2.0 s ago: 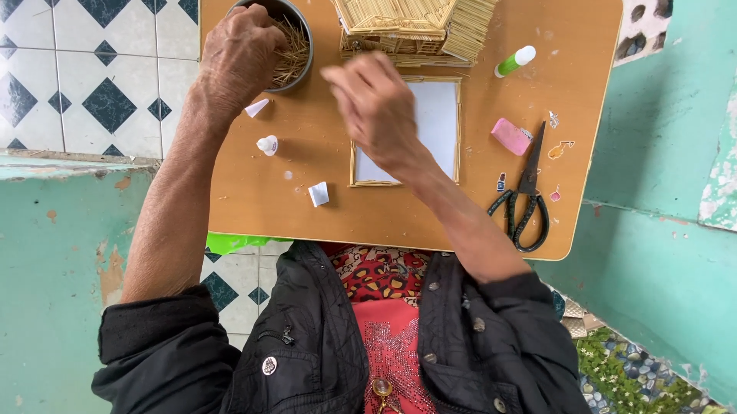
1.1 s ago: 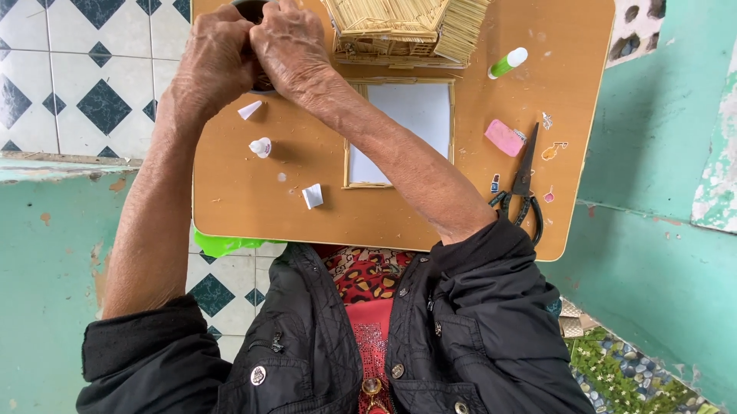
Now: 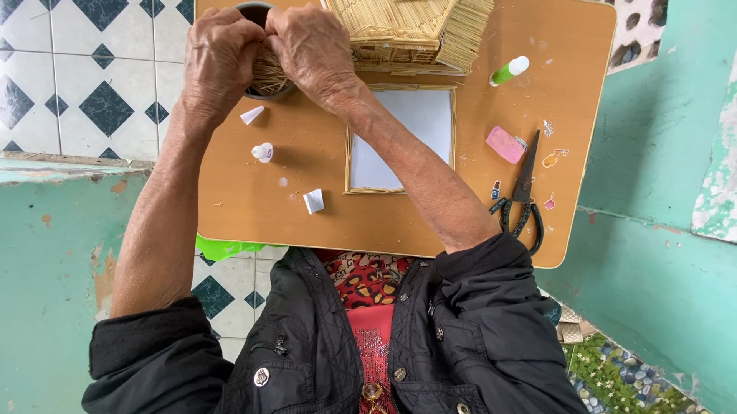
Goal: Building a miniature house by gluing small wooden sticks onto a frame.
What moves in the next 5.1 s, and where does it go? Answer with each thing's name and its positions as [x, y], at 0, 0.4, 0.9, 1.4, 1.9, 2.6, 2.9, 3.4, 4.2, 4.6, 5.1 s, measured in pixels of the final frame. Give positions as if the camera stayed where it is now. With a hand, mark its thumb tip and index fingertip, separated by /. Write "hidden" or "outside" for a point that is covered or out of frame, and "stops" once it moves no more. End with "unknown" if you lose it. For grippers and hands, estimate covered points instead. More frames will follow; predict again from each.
bundle of thin wooden sticks: hidden hidden [213, 16] [216, 16] [203, 10] [221, 17] [212, 13] [197, 7] [309, 74] [362, 105] [387, 136]
left hand: [256, 40]/[269, 39] [236, 36]/[248, 33] [219, 25]/[233, 27] [221, 29]/[235, 31] [216, 13]/[226, 19] [241, 29]/[251, 35] [220, 28]/[229, 32] [216, 6]/[225, 15] [307, 66]/[318, 62] [381, 111]/[384, 95] [403, 143]/[415, 146]
right hand: [269, 37]/[279, 35] [277, 29]/[277, 37] [278, 25]/[288, 31] [256, 29]/[243, 8] [271, 28]/[280, 53] [232, 9]/[250, 21] outside/[277, 20] [250, 24]/[245, 1] [328, 89]/[327, 106] [375, 121]/[368, 136] [398, 155]/[383, 173]

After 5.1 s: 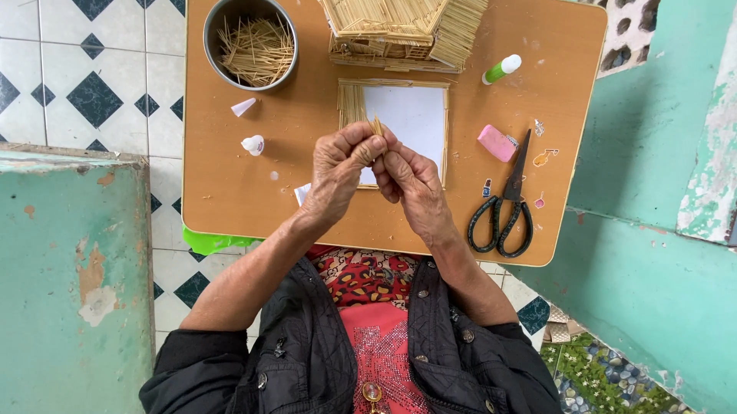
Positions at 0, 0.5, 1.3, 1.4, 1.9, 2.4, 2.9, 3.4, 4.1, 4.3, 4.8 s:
bundle of thin wooden sticks: [378, 131] [397, 157] [432, 206] [430, 206] hidden hidden hidden [444, 213] [456, 206] [457, 201] [458, 196]
left hand: [394, 138]/[406, 142] [403, 158]/[413, 165] [437, 203]/[443, 206] [432, 201]/[440, 205] [428, 204]/[435, 204] [426, 209]/[433, 208] [424, 208]/[431, 207] [410, 218]/[412, 217] [410, 190]/[412, 182] [418, 180]/[417, 177] [416, 178]/[411, 184]
right hand: [389, 150]/[374, 168] [425, 170]/[418, 168] [432, 205]/[437, 199] [432, 205]/[435, 201] [427, 207]/[431, 201] [423, 210]/[426, 203] [424, 209]/[426, 205] [441, 207]/[443, 204] [450, 200]/[449, 197] [452, 196]/[451, 192] [451, 191]/[453, 189]

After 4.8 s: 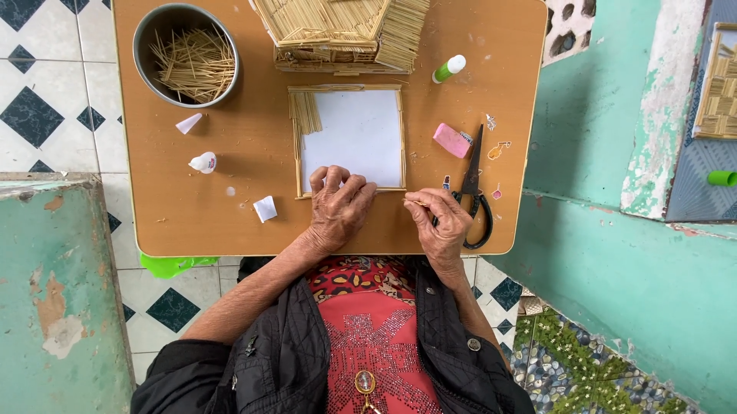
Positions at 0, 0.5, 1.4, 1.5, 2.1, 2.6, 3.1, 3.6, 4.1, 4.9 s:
bundle of thin wooden sticks: [412, 202] [410, 199] [419, 196] [435, 182] [438, 159] [439, 159] [407, 159] [391, 153] [377, 156] [347, 168]
left hand: [372, 185]/[368, 191] [373, 186]/[369, 193] [367, 187]/[370, 191] [365, 189]/[370, 189] [375, 193]/[383, 192] [380, 191]/[392, 182] [395, 173]/[401, 183] [389, 166]/[397, 180] [372, 167]/[386, 172] [344, 175]/[356, 186]
right hand: [405, 197]/[407, 195] [404, 195]/[406, 193] [418, 194]/[421, 190] [438, 181]/[437, 177] [430, 156]/[434, 153] [431, 154]/[435, 153] [395, 155]/[398, 151] [383, 156]/[385, 154] [385, 132]/[386, 133] [210, 35]/[212, 51]

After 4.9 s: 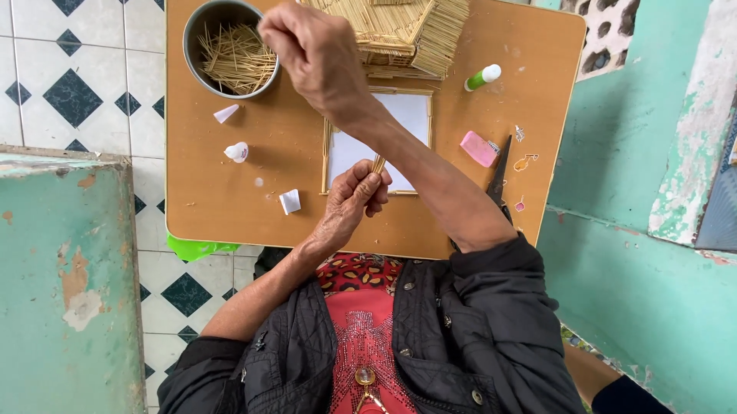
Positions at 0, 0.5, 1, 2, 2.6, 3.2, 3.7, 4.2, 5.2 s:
bundle of thin wooden sticks: [379, 166] [369, 159] [368, 154] [367, 142] [370, 143] [386, 151] [398, 153] [434, 173] [474, 118]
left hand: [376, 173]/[386, 185] [369, 169]/[379, 177] [368, 160]/[375, 168] [365, 152]/[377, 159] [374, 157]/[384, 158] [386, 163]/[396, 162] [398, 163]/[409, 164] [437, 179]/[443, 178] [383, 260]/[404, 253]
right hand: [268, 27]/[267, 42] [269, 38]/[269, 41] [352, 153]/[357, 119] [360, 144]/[366, 138] [370, 140]/[366, 139] [379, 149]/[375, 140] [396, 152]/[394, 147] [429, 174]/[430, 169] [474, 111]/[478, 111]

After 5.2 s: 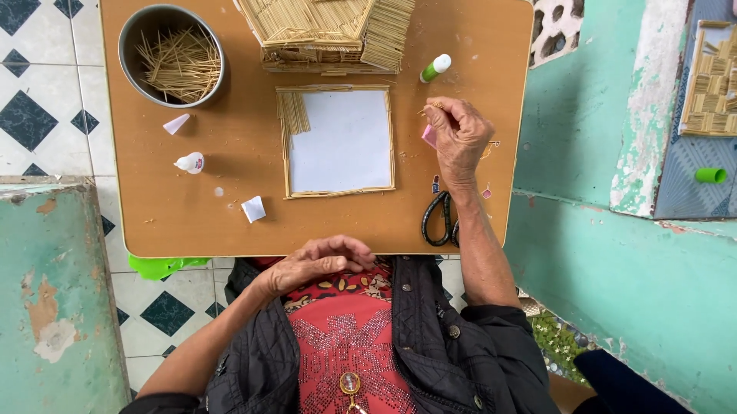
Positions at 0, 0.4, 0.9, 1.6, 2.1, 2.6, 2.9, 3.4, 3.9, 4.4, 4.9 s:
bundle of thin wooden sticks: [427, 109] [408, 157] [393, 153] [392, 148] [397, 141] [378, 122] [367, 107] [344, 109] [391, 119] [402, 139] [411, 139]
pink lighter: [431, 136] [431, 136] [431, 136] [431, 136] [431, 136] [431, 136] [431, 136] [436, 132] [478, 122] [463, 130] [447, 138]
left hand: [347, 261]/[370, 251] [382, 179]/[389, 150] [394, 166]/[400, 173] [390, 156]/[399, 164] [396, 149]/[404, 156] [375, 130]/[388, 136] [366, 115]/[380, 121] [343, 119]/[358, 125] [386, 127]/[398, 135] [398, 147]/[407, 152] [401, 149]/[412, 153]
right hand: [426, 102]/[430, 102] [401, 152]/[407, 149] [391, 149]/[391, 145] [385, 148]/[391, 127] [390, 139]/[394, 127] [459, 142]/[463, 147] [440, 196]/[467, 196] [446, 133]/[446, 128] [476, 134]/[471, 115] [398, 142]/[403, 131] [412, 133]/[417, 131]

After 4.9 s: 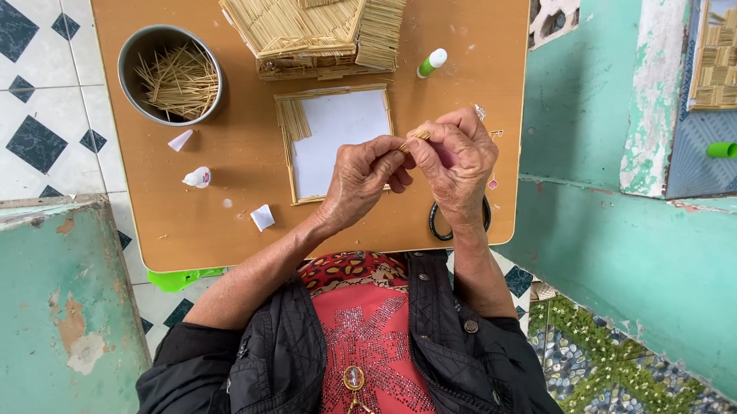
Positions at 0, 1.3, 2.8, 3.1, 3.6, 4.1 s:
bundle of thin wooden sticks: [411, 141] [433, 117] [428, 108] [429, 107] [432, 133] [445, 147]
pink lighter: [444, 152] [460, 86] [418, 99] [396, 110] [466, 64] [454, 90]
left hand: [402, 152]/[413, 154] [420, 131]/[426, 141] [411, 130]/[419, 142] [408, 124]/[418, 138] [417, 142]/[422, 156] [425, 155]/[429, 175]
right hand: [412, 137]/[416, 133] [462, 99]/[467, 93] [427, 125]/[417, 115] [403, 135]/[411, 128] [481, 79]/[487, 79] [476, 108]/[464, 100]

